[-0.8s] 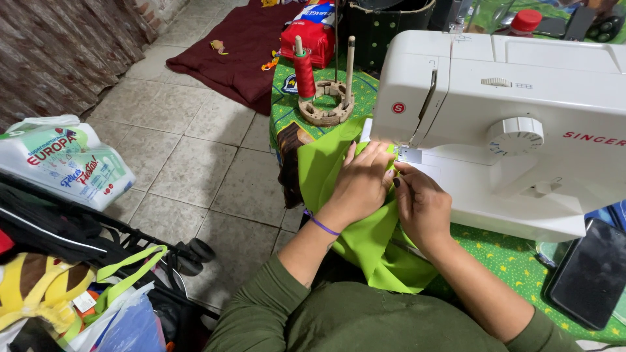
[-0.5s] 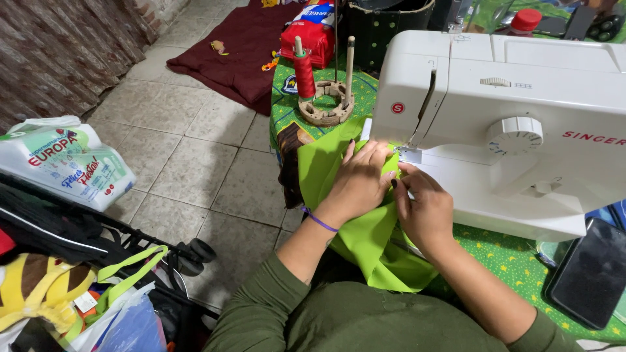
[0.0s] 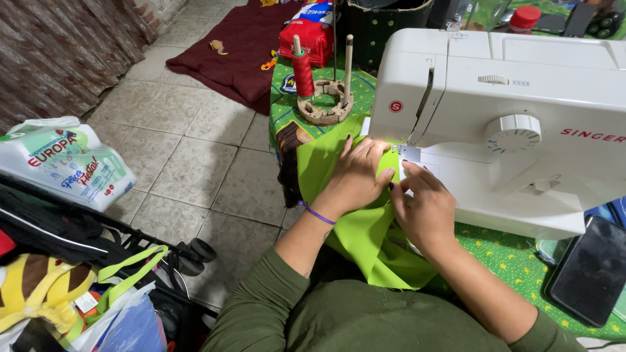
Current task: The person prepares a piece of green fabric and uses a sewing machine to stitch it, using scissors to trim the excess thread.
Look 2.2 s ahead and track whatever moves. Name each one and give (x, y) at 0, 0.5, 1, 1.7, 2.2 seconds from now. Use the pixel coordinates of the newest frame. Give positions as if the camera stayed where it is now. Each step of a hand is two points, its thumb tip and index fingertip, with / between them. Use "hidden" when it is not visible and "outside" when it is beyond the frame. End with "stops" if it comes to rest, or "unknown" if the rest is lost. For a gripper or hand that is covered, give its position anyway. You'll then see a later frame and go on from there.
lime green fabric: (363, 222) (363, 217) (362, 211) (362, 206) (361, 204)
left hand: (395, 169)/(388, 148) (394, 167)/(388, 146) (390, 160)/(391, 138) (389, 156)/(392, 133) (388, 155)/(393, 133)
right hand: (396, 182)/(402, 195) (391, 193)/(399, 207) (392, 197)/(400, 209) stops

